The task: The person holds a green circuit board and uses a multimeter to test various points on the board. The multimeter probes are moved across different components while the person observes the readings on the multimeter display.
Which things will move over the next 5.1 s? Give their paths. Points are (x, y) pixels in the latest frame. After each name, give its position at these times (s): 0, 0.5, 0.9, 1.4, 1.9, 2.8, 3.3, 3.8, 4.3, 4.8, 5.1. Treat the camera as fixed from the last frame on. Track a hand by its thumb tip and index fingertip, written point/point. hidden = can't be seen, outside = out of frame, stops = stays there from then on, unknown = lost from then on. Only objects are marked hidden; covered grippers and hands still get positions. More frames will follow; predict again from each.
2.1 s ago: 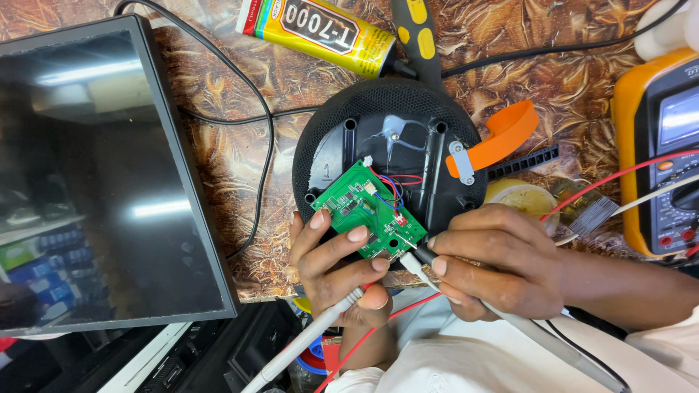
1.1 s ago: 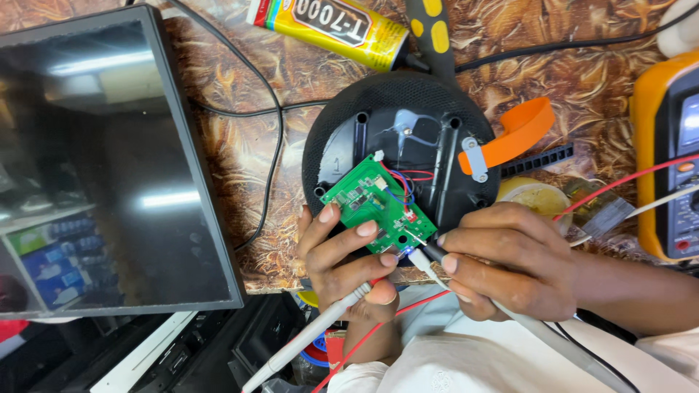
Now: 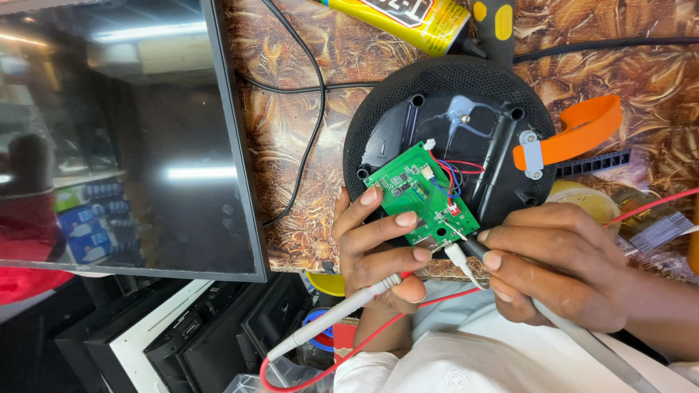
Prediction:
green circuit board: (422, 199) (422, 199) (423, 200) (423, 200) (421, 203) (422, 198) (422, 198) (421, 199) (431, 198) stops
gray multimeter probe with red lead: (339, 312) (347, 322) (350, 325) (351, 328) (363, 336) (401, 343) (401, 342) (399, 342) (411, 337) (419, 332) (420, 335)
gray multimeter probe with black lead: (552, 313) (552, 314) (552, 315) (551, 315) (549, 317) (550, 313) (549, 312) (548, 313) (563, 325) (588, 335) (582, 330)
left hand: (410, 296)/(423, 257) (419, 303)/(427, 257) (421, 303)/(426, 259) (423, 307)/(427, 260) (430, 311)/(430, 265) (446, 317)/(436, 268) (448, 318)/(436, 267) (445, 311)/(436, 266) (453, 320)/(442, 268) (462, 322)/(443, 266) (461, 320)/(445, 265)
right hand: (502, 282)/(493, 256) (501, 283)/(493, 257) (502, 284)/(494, 260) (500, 284)/(492, 261) (499, 287)/(490, 260) (497, 284)/(489, 257) (495, 285)/(490, 257) (495, 284)/(491, 258) (508, 294)/(504, 266) (525, 290)/(512, 264) (522, 292)/(510, 264)

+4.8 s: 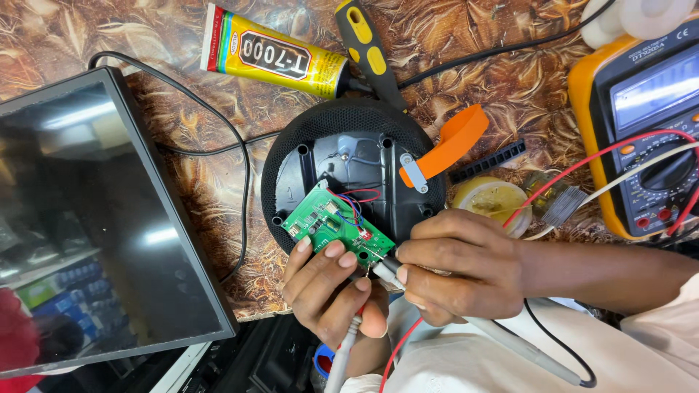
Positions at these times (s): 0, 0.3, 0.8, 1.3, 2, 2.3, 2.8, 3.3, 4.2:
gray multimeter probe with red lead: (344, 353) (341, 356) (330, 366) stops
gray multimeter probe with black lead: (476, 321) (473, 317) (454, 307) (454, 304) (456, 302) (458, 299) (464, 302) (459, 305) (454, 303)
right hand: (420, 292)/(410, 271) (421, 294)/(409, 271) (417, 291)/(403, 267) (419, 287)/(406, 265) (420, 285)/(407, 264) (431, 295)/(414, 267) (436, 297)/(420, 271) (431, 294)/(419, 271) (429, 291)/(415, 267)

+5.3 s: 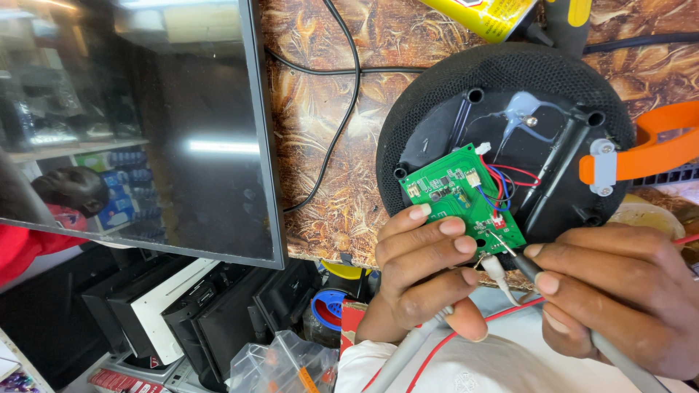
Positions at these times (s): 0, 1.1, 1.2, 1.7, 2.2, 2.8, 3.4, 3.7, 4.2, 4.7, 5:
green circuit board: (462, 202) (470, 199) (472, 201) (508, 205) (509, 205) (491, 201) (487, 201) (488, 201) (485, 200) (476, 200) (475, 200)
gray multimeter probe with red lead: (408, 348) (416, 338) (417, 339) (453, 332) (453, 333) (432, 337) (427, 337) (428, 338) (424, 339) (415, 338) (413, 338)
gray multimeter probe with black lead: (601, 341) (597, 339) (597, 341) (655, 370) (654, 369) (626, 351) (619, 345) (618, 345) (615, 341) stops
left hand: (471, 341)/(468, 280) (481, 303)/(471, 257) (482, 306)/(471, 258) (504, 304)/(484, 258) (505, 303)/(485, 257) (493, 295)/(483, 255) (492, 299)/(481, 254) (494, 299)/(480, 255) (490, 303)/(479, 256) (486, 303)/(475, 257) (483, 303)/(472, 258)
right hand: (555, 310)/(547, 276) (550, 305)/(548, 274) (547, 306)/(544, 273) (589, 307)/(572, 284) (588, 308)/(570, 280) (561, 310)/(555, 277) (560, 303)/(552, 274) stops

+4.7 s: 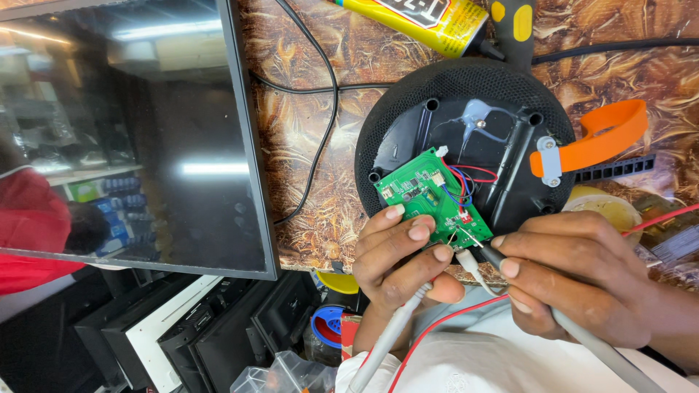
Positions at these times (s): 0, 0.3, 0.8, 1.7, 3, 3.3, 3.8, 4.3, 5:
green circuit board: (433, 201) (431, 201) (450, 204) (414, 236) (423, 223) (424, 217) (435, 219) (421, 215) (421, 215)
gray multimeter probe with red lead: (390, 333) (388, 333) (404, 333) (368, 346) (382, 315) (381, 312) (388, 325) outside outside
gray multimeter probe with black lead: (565, 320) (563, 320) (594, 336) (515, 354) (496, 361) (508, 366) (553, 388) (667, 320) outside
white USB cable: (469, 262) (469, 262) (469, 262) (469, 262) (462, 267) (467, 272) (475, 283) (475, 273) (475, 273)
left hand: (453, 296)/(441, 254) (449, 296)/(438, 255) (457, 301)/(443, 258) (400, 312)/(380, 299) (453, 300)/(412, 268) (452, 295)/(411, 264) (457, 328)/(418, 253) outside outside
right hand: (519, 293)/(514, 263) (518, 293)/(511, 262) (528, 321)/(514, 271) (474, 293)/(494, 271) (465, 297)/(469, 298) (471, 298)/(474, 298) (491, 327)/(497, 287) outside outside

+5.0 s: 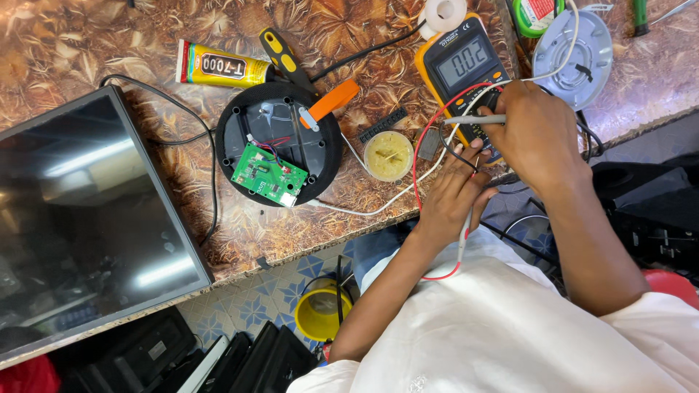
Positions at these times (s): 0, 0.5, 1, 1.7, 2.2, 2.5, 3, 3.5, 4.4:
gray multimeter probe with red lead: (466, 224) (465, 226) (430, 255) (269, 229) (280, 235) (277, 233) (275, 232) (236, 239) (244, 237)
gray multimeter probe with black lead: (481, 119) (476, 143) (538, 157) (354, 197) (366, 206) (343, 209) (342, 209) (362, 211) (334, 201)
left hand: (495, 190)/(491, 176) (493, 192)/(486, 180) (464, 258)/(471, 217) (304, 214)/(281, 211) (310, 221)/(288, 213) (306, 219)/(286, 211) (296, 224)/(286, 214) (255, 207)/(253, 200) (256, 219)/(265, 201)
right hand: (484, 111)/(506, 115) (498, 131)/(495, 116) (503, 129)/(514, 113) (349, 219)/(327, 202) (365, 216)/(352, 201) (349, 218)/(338, 214) (350, 217)/(337, 214) (373, 222)/(355, 204) (345, 209)/(330, 199)

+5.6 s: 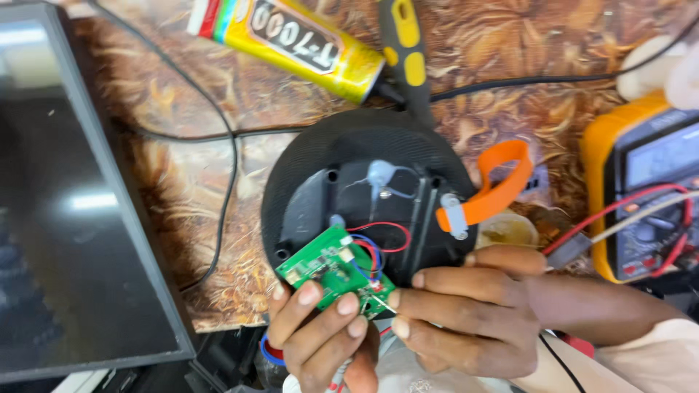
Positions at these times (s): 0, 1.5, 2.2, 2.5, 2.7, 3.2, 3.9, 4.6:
gray multimeter probe with red lead: (341, 369) outside outside outside outside outside outside outside
gray multimeter probe with black lead: (421, 333) (451, 337) (499, 318) (483, 324) (472, 325) (463, 327) (464, 328) (456, 340)
left hand: (356, 388)/(357, 331) outside/(360, 326) outside/(351, 331) outside/(349, 332) outside/(349, 333) outside/(350, 335) (371, 392)/(352, 334) (372, 392)/(353, 335)
right hand: (421, 333)/(410, 326) (436, 333)/(419, 314) (494, 339)/(458, 302) (463, 340)/(435, 312) (446, 341)/(421, 310) (438, 341)/(407, 304) (434, 339)/(411, 306) (414, 340)/(403, 314)

